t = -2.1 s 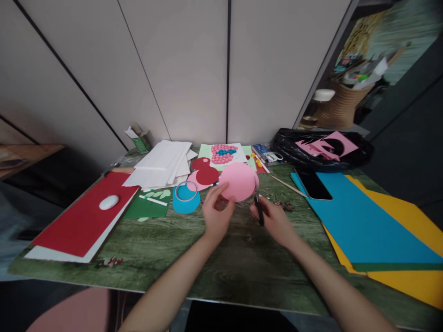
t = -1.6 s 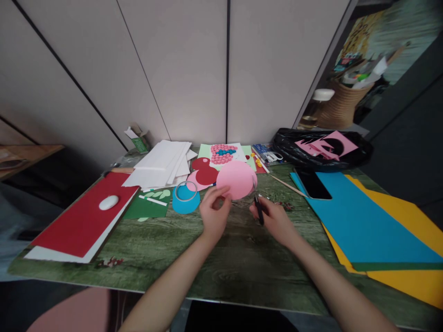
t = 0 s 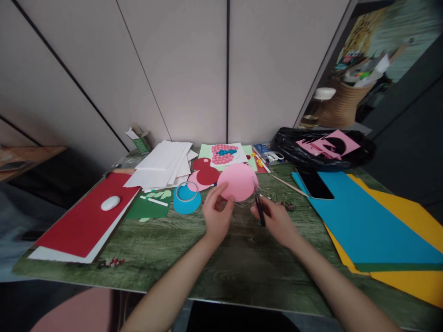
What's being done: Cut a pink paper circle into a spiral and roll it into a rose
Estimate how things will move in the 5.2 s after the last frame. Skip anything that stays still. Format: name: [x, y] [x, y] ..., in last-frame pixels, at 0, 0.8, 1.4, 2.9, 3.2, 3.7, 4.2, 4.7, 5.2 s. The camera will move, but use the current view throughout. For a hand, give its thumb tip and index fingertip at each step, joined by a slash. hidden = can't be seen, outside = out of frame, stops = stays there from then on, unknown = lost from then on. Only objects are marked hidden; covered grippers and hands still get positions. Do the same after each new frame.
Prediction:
left hand: [232, 197]/[227, 184] [226, 195]/[224, 184] [231, 195]/[224, 182] [231, 196]/[228, 186] [231, 195]/[226, 184] [235, 197]/[231, 185] [233, 196]/[232, 189] [230, 195]/[229, 187] [224, 191]/[223, 184]

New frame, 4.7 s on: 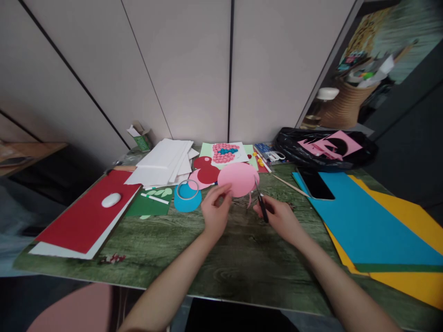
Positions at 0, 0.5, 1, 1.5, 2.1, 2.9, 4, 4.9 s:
pink paper circle: [238, 180] [235, 178] [229, 181] [233, 186] [233, 187] [232, 183] [234, 186] [221, 179]
black-handled scissors: [261, 201] [261, 200] [261, 202] [262, 202] [261, 202] [260, 204] [260, 204] [268, 193]
left hand: [231, 193]/[231, 186] [225, 190]/[225, 183] [234, 193]/[232, 182] [231, 198]/[236, 187] [230, 199]/[236, 187] [228, 196]/[230, 184] [227, 200]/[233, 188] [222, 186]/[220, 178]
right hand: [254, 207]/[259, 213] [254, 208]/[261, 214] [257, 212]/[263, 219] [256, 210]/[263, 217] [256, 210]/[262, 218] [255, 211]/[263, 220] [255, 210]/[264, 218] [268, 189]/[264, 198]

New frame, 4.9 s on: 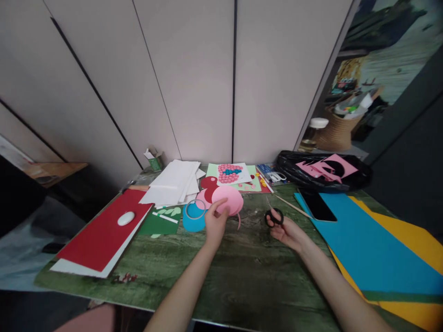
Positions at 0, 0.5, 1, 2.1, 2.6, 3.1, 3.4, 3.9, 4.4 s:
pink paper circle: [228, 200] [233, 203] [234, 203] [239, 205] [238, 204] [238, 202] [241, 205] stops
black-handled scissors: [271, 213] [263, 223] stops
left hand: [228, 207]/[227, 199] [234, 211]/[231, 201] [237, 212]/[233, 201] [240, 215]/[238, 203] [239, 214]/[239, 206] [238, 213]/[236, 203] [242, 216]/[240, 206] [242, 217]/[241, 207] [239, 216]/[241, 210]
right hand: [271, 209]/[268, 218] [263, 227]/[262, 237] [260, 227]/[261, 238] [260, 226]/[262, 234] [261, 226]/[264, 235] [261, 228]/[264, 236] [261, 226]/[262, 233] stops

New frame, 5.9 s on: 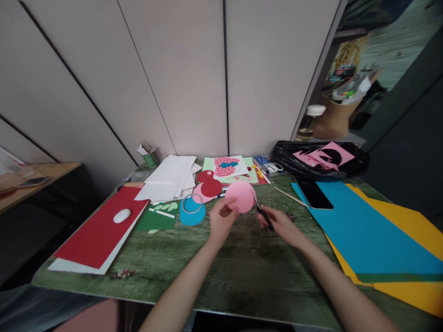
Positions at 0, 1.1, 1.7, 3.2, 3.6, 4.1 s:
left hand: [237, 209]/[236, 199] [234, 207]/[232, 197] [236, 210]/[236, 198] [234, 206]/[229, 193] [237, 208]/[233, 195] [234, 207]/[235, 202]

